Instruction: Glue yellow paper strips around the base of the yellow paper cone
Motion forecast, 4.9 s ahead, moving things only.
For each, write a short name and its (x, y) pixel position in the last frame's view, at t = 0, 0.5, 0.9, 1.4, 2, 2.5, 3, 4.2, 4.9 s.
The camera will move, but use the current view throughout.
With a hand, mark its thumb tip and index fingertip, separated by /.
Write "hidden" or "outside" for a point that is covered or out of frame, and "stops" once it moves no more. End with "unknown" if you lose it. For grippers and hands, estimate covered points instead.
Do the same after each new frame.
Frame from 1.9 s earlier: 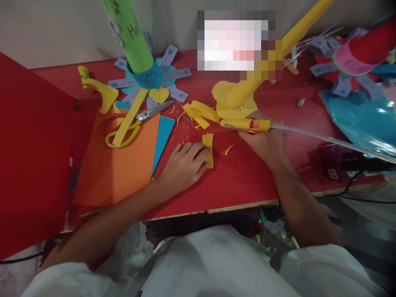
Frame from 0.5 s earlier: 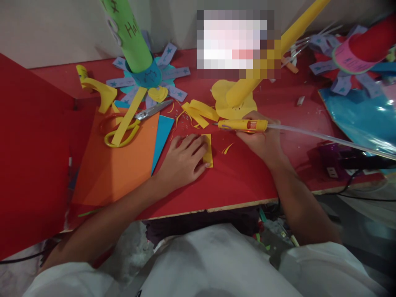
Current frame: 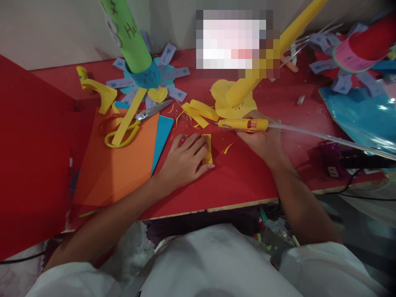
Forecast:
yellow hot glue gun: (244, 125) (246, 124) (246, 124) (243, 126) (232, 133) (234, 133) (231, 133) (247, 122) (244, 123)
yellow paper strip: (207, 149) (207, 150) (207, 150) (207, 150) (207, 151) (208, 150) (207, 151) (184, 123) hidden
left hand: (213, 164)/(209, 148) (201, 161)/(210, 158) (201, 157)/(208, 156) (205, 156)/(204, 152) (207, 158)/(205, 153) (207, 158)/(205, 152) (207, 157)/(205, 152) (169, 118)/(169, 117) (188, 109)/(192, 96)
right hand: (235, 129)/(242, 128) (236, 128)/(243, 127) (237, 128)/(243, 126) (234, 130)/(241, 129) (227, 135)/(238, 136) (228, 135)/(239, 136) (229, 135)/(238, 135) (239, 127)/(242, 126) (239, 127)/(242, 126)

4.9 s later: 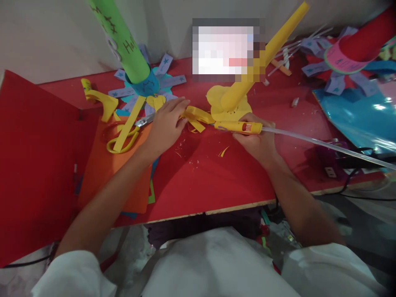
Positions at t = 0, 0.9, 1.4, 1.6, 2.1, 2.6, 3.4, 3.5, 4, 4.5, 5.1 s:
yellow hot glue gun: (239, 127) (242, 126) (244, 125) (249, 122) (233, 136) (224, 140) (227, 140) (227, 140) (228, 140) (228, 139) (235, 133)
yellow paper strip: (199, 114) (182, 98) (159, 81) (179, 125) (207, 168) (205, 163) (206, 160) (207, 158) (199, 154) stops
left hand: (185, 115)/(189, 103) (190, 118)/(179, 117) (180, 107)/(170, 106) (192, 136)/(190, 137) (202, 169)/(206, 171) (208, 170)/(207, 170) (204, 168)/(204, 161) (206, 168)/(201, 151) (205, 172)/(203, 173) (205, 171)/(203, 168) (207, 176)/(205, 171)
right hand: (234, 130)/(237, 130) (234, 129)/(237, 128) (235, 128)/(238, 128) (238, 125)/(242, 126) (225, 137)/(228, 133) (220, 139)/(221, 134) (225, 138)/(224, 135) (226, 138)/(224, 135) (225, 138)/(225, 136) (224, 138)/(225, 136) (225, 135)/(229, 131)

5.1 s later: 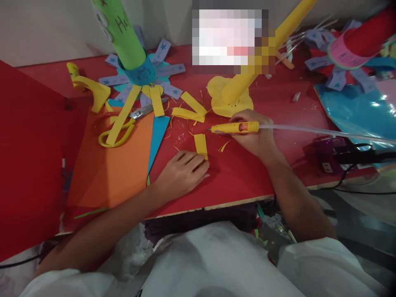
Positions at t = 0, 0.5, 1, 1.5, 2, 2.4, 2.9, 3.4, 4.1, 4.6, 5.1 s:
yellow hot glue gun: (236, 127) (237, 127) (228, 133) (225, 134) (226, 137) (226, 136) (230, 135) (225, 134) (237, 125) (245, 123) (266, 116)
yellow paper strip: (201, 148) (202, 150) (203, 151) (203, 151) (203, 151) (203, 151) (203, 151) (203, 151) (202, 148) (137, 82) (163, 101)
left hand: (207, 171)/(205, 166) (206, 182)/(208, 169) (206, 182)/(207, 170) (204, 181)/(208, 171) (205, 180)/(207, 170) (205, 180)/(207, 170) (201, 176)/(207, 170) (201, 172)/(206, 170) (202, 170)/(209, 167) (130, 81)/(115, 86) (194, 127)/(194, 114)
right hand: (225, 129)/(230, 125) (227, 128)/(231, 121) (221, 133)/(224, 128) (222, 133)/(223, 130) (223, 133)/(224, 130) (222, 133)/(223, 131) (222, 134)/(226, 131) (221, 134)/(224, 132) (228, 127)/(233, 123) (234, 123)/(240, 123) (248, 117)/(252, 114)

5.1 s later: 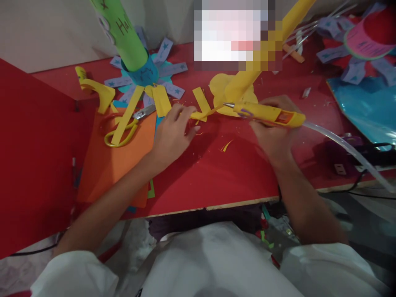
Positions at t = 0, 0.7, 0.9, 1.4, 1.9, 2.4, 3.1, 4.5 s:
yellow hot glue gun: (270, 115) (242, 125) (240, 128) (236, 135) (237, 134) (234, 136) (239, 133) (241, 130)
yellow paper strip: (203, 103) (214, 172) (214, 168) (216, 168) (214, 161) (214, 160) (214, 158) (211, 152)
left hand: (195, 126)/(195, 113) (212, 173)/(210, 178) (210, 169)/(210, 173) (213, 173)/(215, 164) (219, 176)/(215, 163) (218, 175)/(215, 163) (218, 175)/(216, 163) (220, 183)/(214, 175)
right hand: (251, 115)/(255, 113) (233, 126)/(236, 124) (229, 130)/(233, 126) (233, 135)/(231, 129) (233, 135)/(232, 129) (234, 134)/(230, 129) (238, 135)/(236, 132) (232, 134)/(238, 132)

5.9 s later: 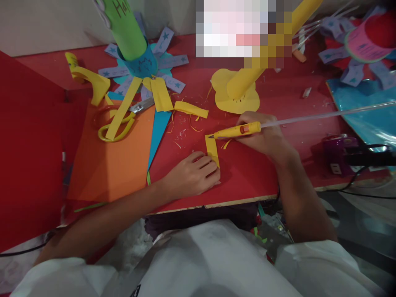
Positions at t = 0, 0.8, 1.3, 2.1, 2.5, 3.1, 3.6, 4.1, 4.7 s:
yellow hot glue gun: (238, 130) (244, 128) (243, 128) (249, 123) (251, 122) (246, 124) (248, 123) (251, 122) (261, 114)
yellow paper strip: (212, 150) (212, 150) (211, 150) (212, 150) (178, 120) (168, 106) stops
yellow paper strip: (191, 108) (191, 108) (191, 108) (191, 108) (191, 108) (191, 108) (191, 107) (188, 81) (219, 151)
left hand: (220, 180)/(214, 174) (220, 180)/(214, 173) (219, 179)/(214, 174) (208, 167)/(217, 167) (164, 112)/(160, 115) (151, 94)/(166, 96) (185, 105)/(180, 104) (190, 82)/(182, 74) (215, 153)/(227, 140)
right hand: (232, 132)/(242, 132) (234, 132)/(245, 131) (233, 132)/(243, 131) (236, 124)/(250, 125) (240, 119)/(251, 124) (239, 122)/(248, 125) (238, 121)/(248, 125) (240, 120)/(250, 124) (245, 115)/(253, 114)

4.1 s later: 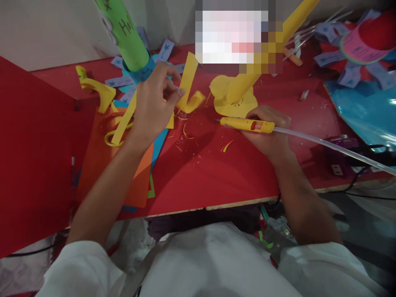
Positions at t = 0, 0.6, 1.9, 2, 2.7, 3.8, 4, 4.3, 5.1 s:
yellow hot glue gun: (249, 125) (259, 117) (232, 133) (232, 133) (232, 134) (236, 134) stops
yellow paper strip: (187, 89) (218, 154) (218, 167) (218, 167) (217, 167) (215, 165) (214, 165) (210, 156) (206, 143)
left hand: (189, 90)/(182, 83) (215, 156)/(225, 143) (213, 170)/(215, 171) (214, 171)/(215, 170) (213, 170)/(215, 170) (211, 169)/(216, 166) (212, 169)/(219, 161) (211, 169)/(207, 178) (211, 165)/(214, 166)
right hand: (238, 124)/(248, 127) (243, 119)/(251, 118) (234, 128)/(228, 126) (234, 129)/(228, 126) (235, 130)/(228, 127) (238, 130)/(232, 128) stops

